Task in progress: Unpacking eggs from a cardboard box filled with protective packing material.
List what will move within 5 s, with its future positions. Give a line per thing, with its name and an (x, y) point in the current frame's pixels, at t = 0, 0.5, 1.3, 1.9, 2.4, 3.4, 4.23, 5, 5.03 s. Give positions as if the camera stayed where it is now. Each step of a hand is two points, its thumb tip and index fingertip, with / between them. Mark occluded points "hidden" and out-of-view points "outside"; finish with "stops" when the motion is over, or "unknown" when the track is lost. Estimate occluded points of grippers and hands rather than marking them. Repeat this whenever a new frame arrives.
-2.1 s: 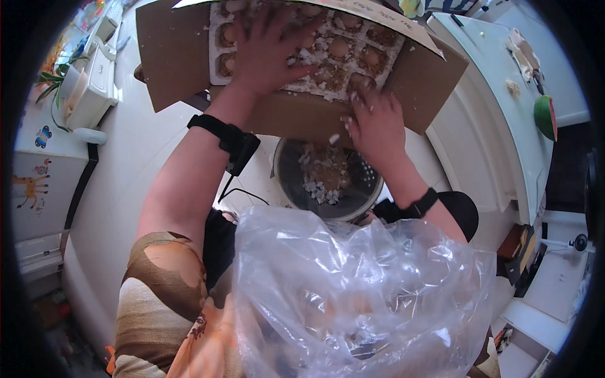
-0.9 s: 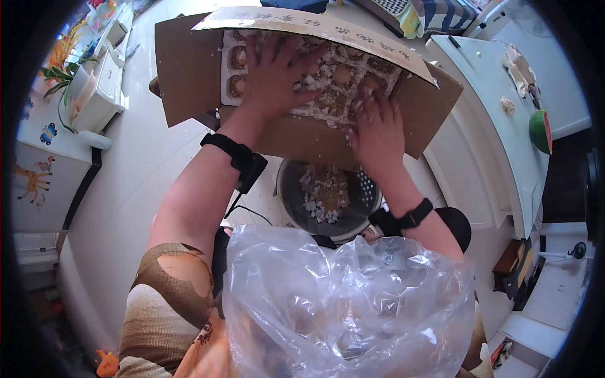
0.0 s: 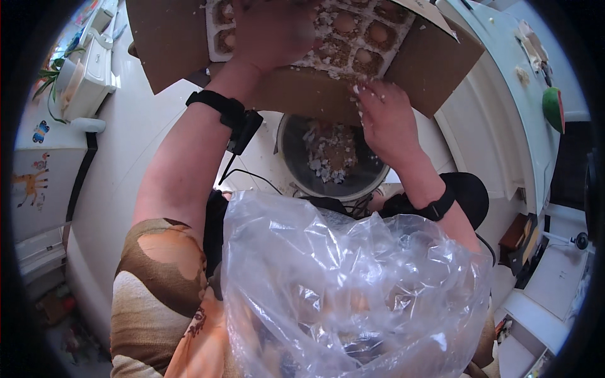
cardboard box of eggs: (304, 36) (308, 31) (303, 33) (301, 32) (304, 23) (307, 25) (302, 28) (303, 27) (307, 27)
left hand: (320, 45)/outside (319, 39)/outside (302, 27)/outside (288, 19)/outside (266, 2)/outside (291, 3)/outside (290, 3)/outside (305, 5)/outside (306, 5)/outside
right hand: (363, 111)/(357, 86) (375, 61)/(378, 33) (339, 65)/(336, 36) (336, 77)/(334, 55) (292, 46)/(281, 26) (340, 85)/(335, 68) (349, 82)/(349, 70) (332, 83)/(323, 67) (334, 83)/(326, 66)

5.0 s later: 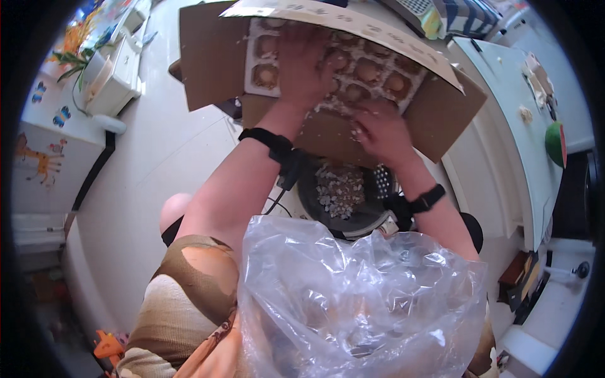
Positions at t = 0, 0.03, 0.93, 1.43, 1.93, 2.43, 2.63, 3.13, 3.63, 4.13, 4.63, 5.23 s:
cardboard box of eggs: (331, 74) (334, 74) (335, 69) (332, 71) (334, 70) (330, 69) (334, 70) (334, 69) (334, 65) (337, 63) (335, 61) (331, 57)
left hand: (334, 53)/(329, 27) (335, 54)/(329, 27) (335, 48)/(327, 19) (336, 53)/(329, 25) (338, 50)/(332, 23) (336, 52)/(330, 24) (338, 52)/(331, 24) (331, 49)/(329, 23) (330, 43)/(324, 13) (326, 38)/(328, 13) (317, 35)/(323, 9) (314, 34)/(325, 14)
right hand: (350, 128)/(344, 112) (352, 127)/(347, 111) (354, 135)/(353, 117) (376, 134)/(374, 118) (396, 78)/(401, 56) (384, 105)/(389, 80) (393, 90)/(398, 65) (366, 124)/(369, 104) (369, 135)/(370, 113) (359, 150)/(356, 129) (357, 148)/(358, 122) (373, 132)/(377, 125)

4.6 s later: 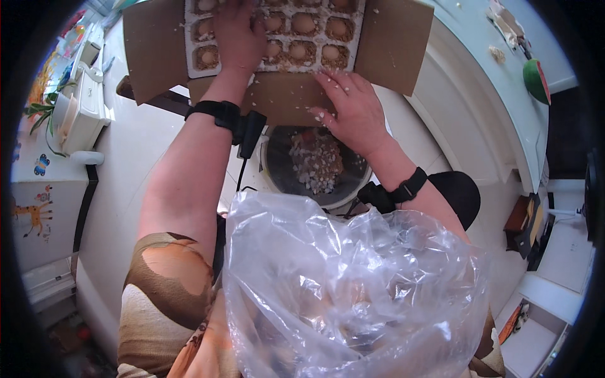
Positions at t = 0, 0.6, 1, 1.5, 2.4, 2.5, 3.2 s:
cardboard box of eggs: (276, 36) (272, 33) (272, 31) (271, 29) (281, 25) (281, 24) (293, 22)
left hand: (253, 16)/outside (251, 16)/outside (249, 17)/outside (252, 14)/outside (197, 47)/(201, 56) (199, 46)/(203, 56) (190, 38)/(195, 34)
right hand: (317, 115)/(310, 88) (331, 96)/(333, 87) (351, 62)/(347, 67) (342, 58)/(340, 58) (345, 54)/(338, 63) (349, 54)/(340, 65) (366, 46)/(343, 52)

